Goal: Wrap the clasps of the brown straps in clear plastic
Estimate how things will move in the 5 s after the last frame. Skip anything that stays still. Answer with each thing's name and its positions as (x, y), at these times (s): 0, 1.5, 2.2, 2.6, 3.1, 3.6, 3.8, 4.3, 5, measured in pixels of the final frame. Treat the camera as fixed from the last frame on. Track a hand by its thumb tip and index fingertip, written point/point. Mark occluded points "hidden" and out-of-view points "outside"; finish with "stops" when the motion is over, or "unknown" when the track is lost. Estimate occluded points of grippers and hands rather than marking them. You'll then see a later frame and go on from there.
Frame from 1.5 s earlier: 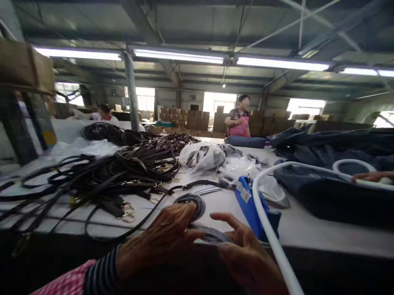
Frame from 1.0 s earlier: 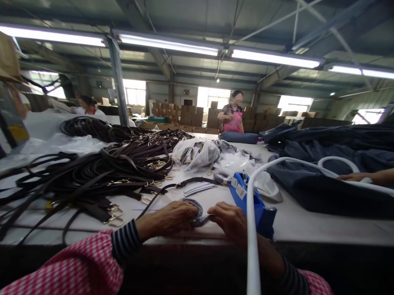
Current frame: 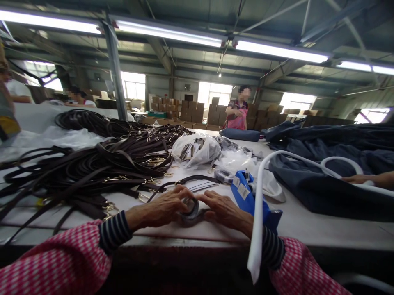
coiled brown strap in clear plastic: (190, 209) (181, 195) (161, 193) (168, 196) (172, 191) (184, 198) (186, 198) (191, 203) (196, 205)
narrow white paper strip: hidden hidden (193, 192) (192, 195) (198, 206) (201, 218) (203, 219) (204, 216) (199, 212)
left hand: (177, 217)/(187, 219) (180, 199)/(176, 206) (159, 182)/(165, 185) (166, 185)/(170, 188) (172, 184)/(175, 186) (186, 191)/(186, 198) (189, 191)/(187, 200) (195, 195)/(194, 204) (199, 221)/(203, 220)
right hand: (206, 213)/(194, 199) (216, 182)/(214, 183) (206, 183)/(203, 188) (203, 188)/(204, 190) (198, 201)/(204, 208) (198, 215)/(203, 217) (199, 213)/(203, 217) (208, 210)/(203, 200) (207, 220)/(203, 227)

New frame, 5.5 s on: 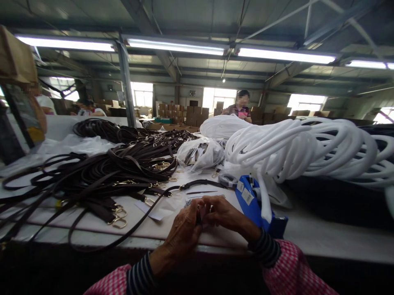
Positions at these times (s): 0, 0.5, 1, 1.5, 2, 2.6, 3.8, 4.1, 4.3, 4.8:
coiled brown strap in clear plastic: (199, 213) (197, 210) (198, 207) (196, 212) (200, 206) (200, 209) (198, 199) (198, 201) (208, 212) (197, 219)
narrow white paper strip: hidden hidden hidden hidden hidden (200, 218) (200, 203) (199, 204) (210, 214) (199, 222)
left hand: (198, 228)/(204, 207) (203, 223)/(199, 197) (200, 221)/(203, 220) (201, 221)/(203, 217) (202, 217)/(201, 222) (201, 222)/(200, 223) (204, 206)/(199, 208) (202, 205)/(198, 208) (210, 216)/(206, 223) (199, 225)/(196, 232)
right hand: (208, 221)/(200, 215) (205, 221)/(202, 218) (203, 217)/(201, 219) (202, 214)/(202, 219) (207, 227)/(202, 225) (220, 243)/(209, 231) (287, 225)/(289, 238) (283, 236)/(293, 255) (266, 254)/(271, 271) (205, 225)/(210, 242)

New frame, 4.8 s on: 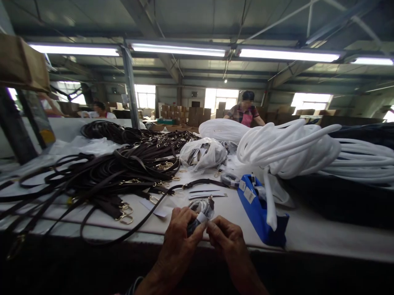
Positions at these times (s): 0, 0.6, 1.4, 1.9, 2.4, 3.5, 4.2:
coiled brown strap in clear plastic: (201, 215) (211, 218) (209, 157) (209, 131) hidden hidden hidden
brown strap with gold buckle and clasps: (170, 192) (170, 192) (170, 192) (170, 192) (170, 192) (171, 174) (191, 185)
left hand: (203, 221)/(200, 228) (207, 212)/(202, 229) unknown
right hand: (208, 221)/(213, 237) (211, 218)/(209, 231) unknown

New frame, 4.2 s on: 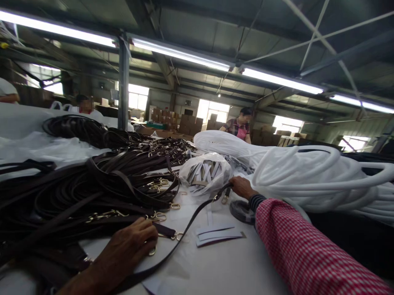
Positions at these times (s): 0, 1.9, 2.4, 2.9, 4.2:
brown strap with gold buckle and clasps: (194, 215) outside stops
long clear plastic sleeve: hidden (143, 185) (118, 211) (169, 179) (141, 220)
right hand: (228, 187)/(231, 186) (229, 192)/(227, 189) (228, 198)/(228, 191) (239, 196)/(233, 190) (246, 196)/(245, 197)

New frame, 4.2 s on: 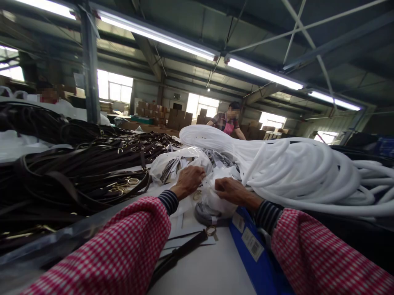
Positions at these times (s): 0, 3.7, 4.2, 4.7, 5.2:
brown strap with gold buckle and clasps: (172, 258) (172, 258) (172, 258) (135, 260) (159, 238)

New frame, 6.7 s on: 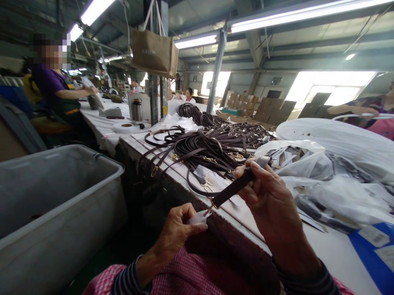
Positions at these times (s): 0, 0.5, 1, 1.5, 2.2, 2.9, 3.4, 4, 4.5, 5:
brown strap with gold buckle and clasps: (255, 166) (254, 168) (250, 171) (252, 164) (236, 200) (254, 198) (255, 197) (221, 216) (216, 204) (213, 185)
long clear plastic sleeve: (198, 220) (201, 226) (198, 229) (198, 226) (192, 219) (192, 224) (194, 219) (173, 217) (187, 226) (185, 220)
left hand: (210, 226)/(191, 225) (212, 233)/(198, 229) (203, 225)/(207, 237) (206, 205)/(211, 232) (195, 202)/(187, 224) (199, 203)/(203, 225) (197, 203)/(200, 222) (177, 203)/(169, 224) (195, 206)/(195, 227) (198, 186)/(202, 209)
right hand: (251, 162)/(252, 166) (247, 165)/(250, 170) (243, 174)/(242, 176) (236, 179)/(235, 180) (224, 197)/(211, 208) (217, 205)/(211, 211) (217, 201)/(214, 210) (228, 214)/(221, 216) (214, 201)/(213, 203) (208, 187)/(213, 190)

